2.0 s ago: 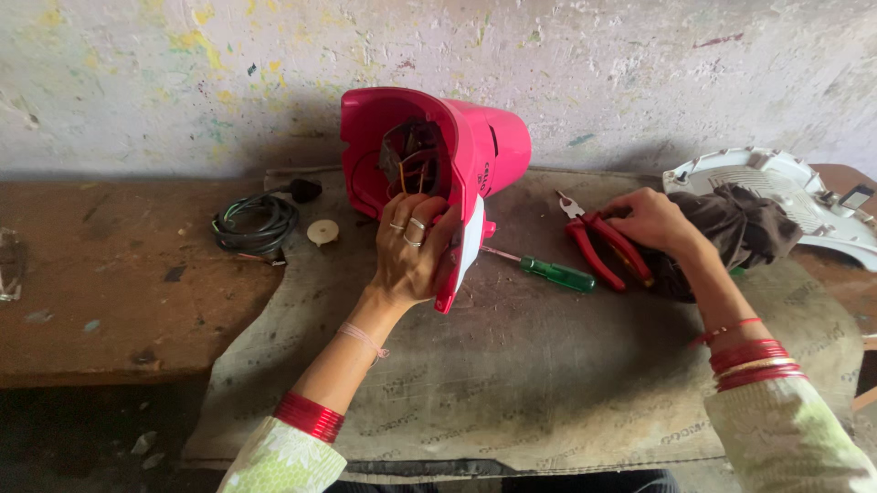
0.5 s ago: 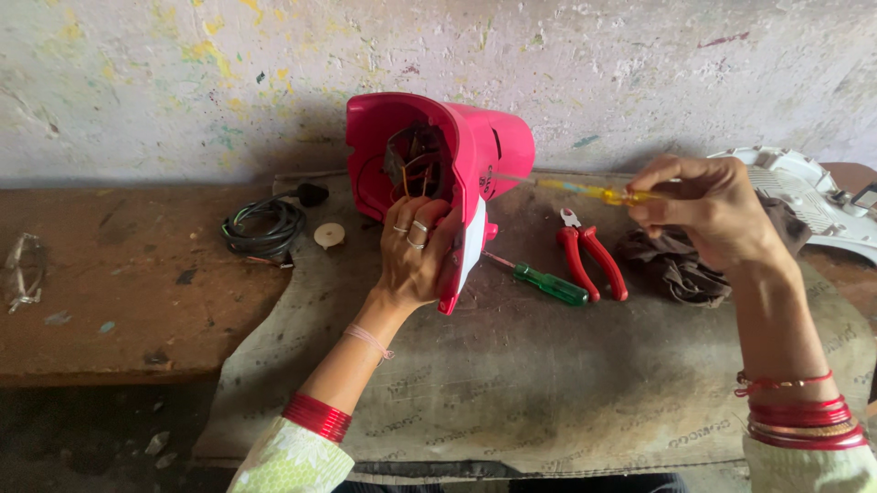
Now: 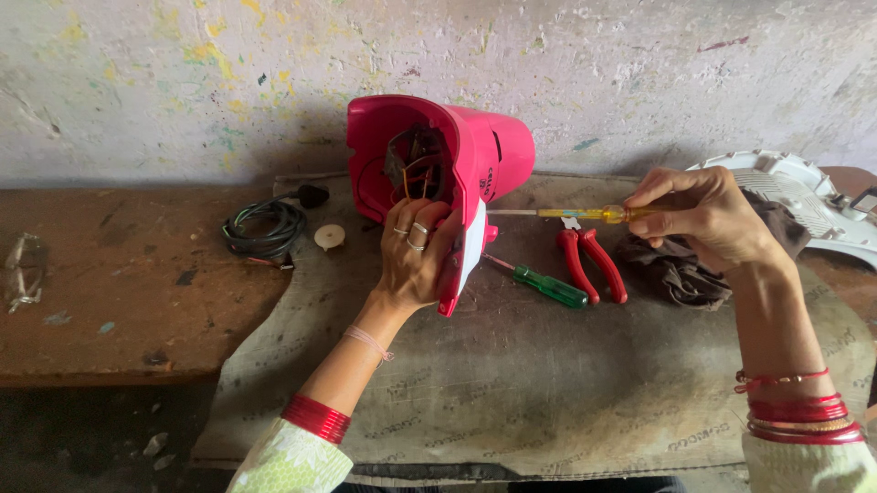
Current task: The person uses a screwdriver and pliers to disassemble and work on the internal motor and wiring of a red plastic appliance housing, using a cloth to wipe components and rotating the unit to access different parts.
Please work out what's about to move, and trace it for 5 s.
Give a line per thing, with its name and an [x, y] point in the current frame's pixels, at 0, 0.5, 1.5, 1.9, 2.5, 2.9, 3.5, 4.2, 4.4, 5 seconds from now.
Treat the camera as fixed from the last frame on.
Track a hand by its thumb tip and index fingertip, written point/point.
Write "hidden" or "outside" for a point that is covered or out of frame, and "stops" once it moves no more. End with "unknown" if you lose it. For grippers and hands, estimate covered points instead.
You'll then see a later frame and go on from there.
yellow-handled tester screwdriver: [578, 214] [583, 204] [582, 171] [579, 145] [596, 198] [600, 193] [589, 197] [591, 172] [583, 147] [579, 205]
left hand: [463, 245]/[463, 207] [464, 248]/[464, 209] [474, 256]/[479, 220] [482, 260]/[479, 222] [466, 245]/[457, 198] [434, 257]/[433, 203] [493, 251]/[462, 191] [486, 250]/[479, 195] [494, 255]/[478, 207] [403, 208]/[437, 228]
right hand: [638, 228]/[633, 204] [645, 209]/[639, 187] [648, 127]/[644, 124] outside [720, 166]/[680, 196] [745, 144]/[706, 184] [718, 142]/[687, 188] [736, 71]/[727, 133] [678, 8]/[704, 69] [643, 164]/[638, 165]

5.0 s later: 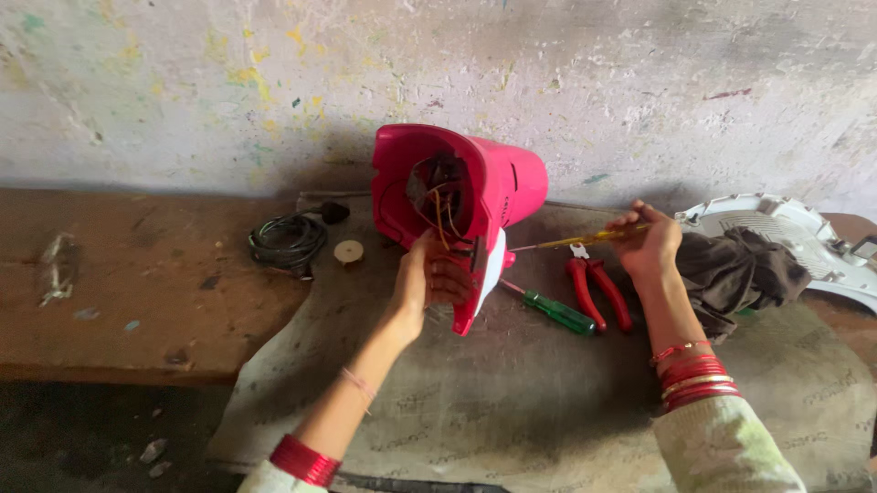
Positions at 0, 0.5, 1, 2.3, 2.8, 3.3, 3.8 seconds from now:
red plastic appliance housing with motor: [458, 197] [454, 197] [463, 203] [537, 209] [530, 206] [538, 200] [526, 208]
left hand: [425, 233]/[453, 253] [445, 208]/[448, 207] [425, 222]/[413, 197] [450, 218]/[424, 185] [435, 218]/[418, 184] [416, 172]/[460, 173] [419, 174]/[453, 171]
right hand: [644, 206]/[639, 207] [597, 212]/[600, 211] [485, 273]/[524, 184] [653, 210]/[619, 186] [645, 206]/[602, 199] [648, 196]/[613, 192] [682, 191]/[614, 197]

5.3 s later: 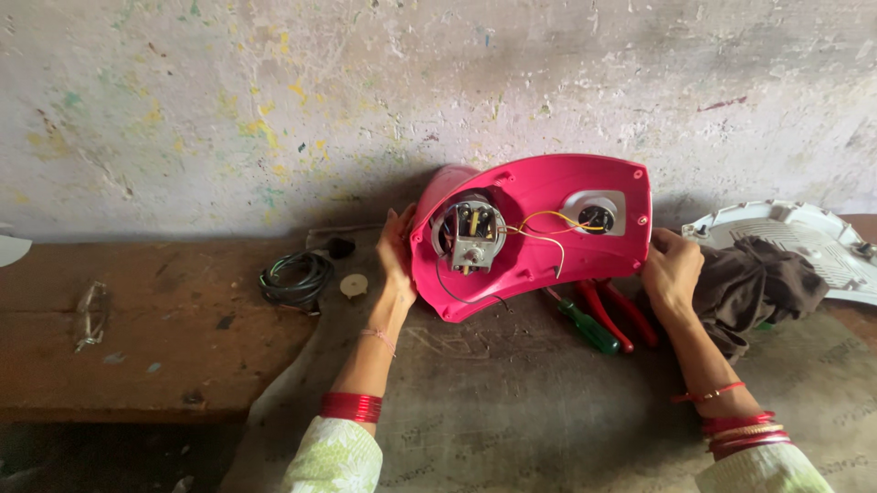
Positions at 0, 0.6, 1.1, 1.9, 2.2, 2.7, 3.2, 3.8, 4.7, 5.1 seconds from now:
dark brown cloth: [751, 288] [751, 288] [745, 300] [741, 233] [791, 211] [762, 240] [651, 324] [571, 287] [259, 282] [279, 305]
left hand: [389, 212]/[418, 204] [375, 230]/[390, 245] [388, 257]/[390, 249] [385, 255]/[387, 242] [388, 255]/[390, 243] [390, 248]/[394, 241] [391, 242]/[395, 241] [400, 243]/[405, 247] [402, 251]/[403, 250] [390, 220]/[402, 230]
right hand: [640, 235]/[647, 231] [664, 225]/[661, 235] [637, 296]/[654, 270] [818, 173]/[797, 180] outside/[875, 170] [870, 186]/[833, 183] [634, 341]/[636, 258] [586, 284]/[605, 266] [332, 308]/[299, 271] [523, 287]/[512, 273]

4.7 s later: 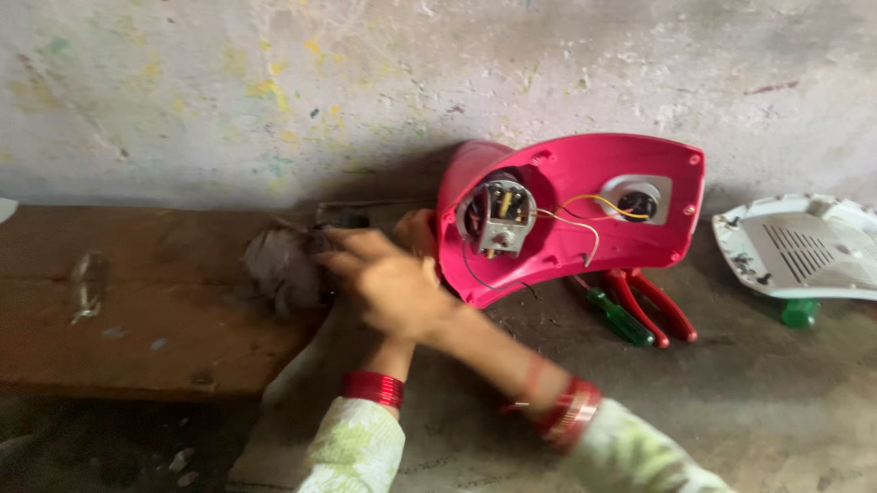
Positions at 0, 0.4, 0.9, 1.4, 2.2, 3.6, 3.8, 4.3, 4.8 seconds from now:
dark brown cloth: [288, 268] [296, 292] stops
green-handled screwdriver: [614, 314] [614, 313] [614, 312] [689, 292] [469, 243] [476, 231] stops
left hand: [430, 234]/[429, 233] [421, 201]/[432, 212] [491, 227]/[468, 195] [428, 203]/[444, 178] [437, 202]/[457, 187] [431, 210]/[447, 193] stops
right hand: [361, 297]/[327, 255] [572, 281]/[562, 266] [615, 331]/[631, 306] [704, 306]/[715, 282] [463, 272]/[471, 254] [478, 267]/[476, 248] [483, 265]/[483, 246] stops

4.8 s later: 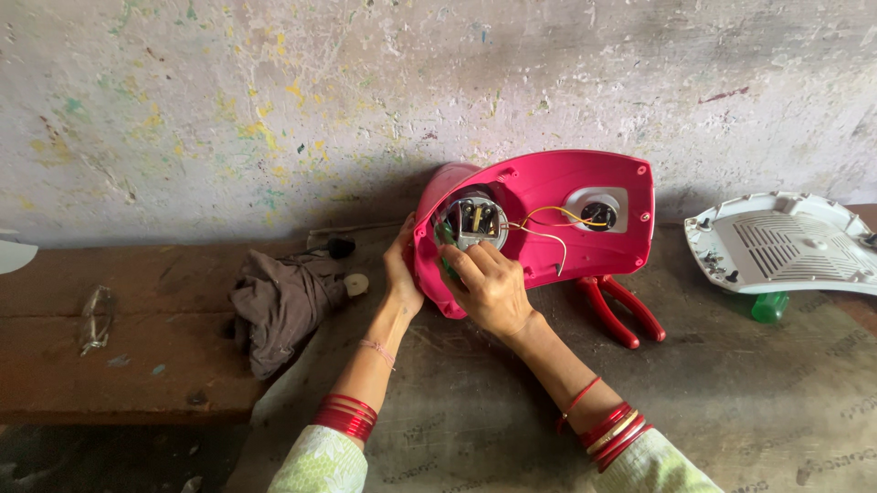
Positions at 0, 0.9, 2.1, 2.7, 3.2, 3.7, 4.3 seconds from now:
left hand: [408, 225]/[424, 209] [394, 221]/[418, 203] [410, 225]/[420, 200] [396, 223]/[411, 202] [408, 219]/[419, 202] [403, 217]/[415, 200] [430, 240]/[394, 214]
right hand: [444, 267]/[444, 248] [442, 245]/[446, 228] [448, 215]/[458, 216] [414, 238]/[427, 232] [423, 224]/[435, 221] [417, 207]/[428, 202] [421, 239]/[446, 221]

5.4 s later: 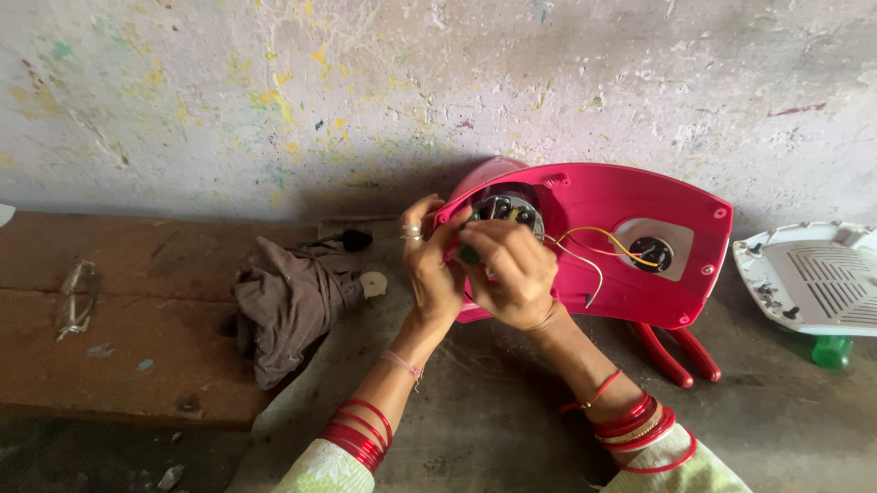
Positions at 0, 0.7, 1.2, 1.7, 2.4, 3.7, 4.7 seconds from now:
green-handled screwdriver: [470, 251] [459, 241] [475, 226] [469, 218] [477, 204] [474, 204] [549, 249]
left hand: [462, 235]/[467, 210] [458, 225]/[461, 206] [466, 230]/[468, 200] [457, 223]/[462, 206] [467, 229]/[463, 209] [457, 227]/[457, 209] [520, 262]/[511, 248]
right hand: [467, 258]/[468, 232] [466, 254]/[451, 226] [472, 241]/[471, 219] [462, 251]/[451, 223] [471, 246]/[465, 210] [461, 255]/[453, 225] [589, 231]/[591, 230]

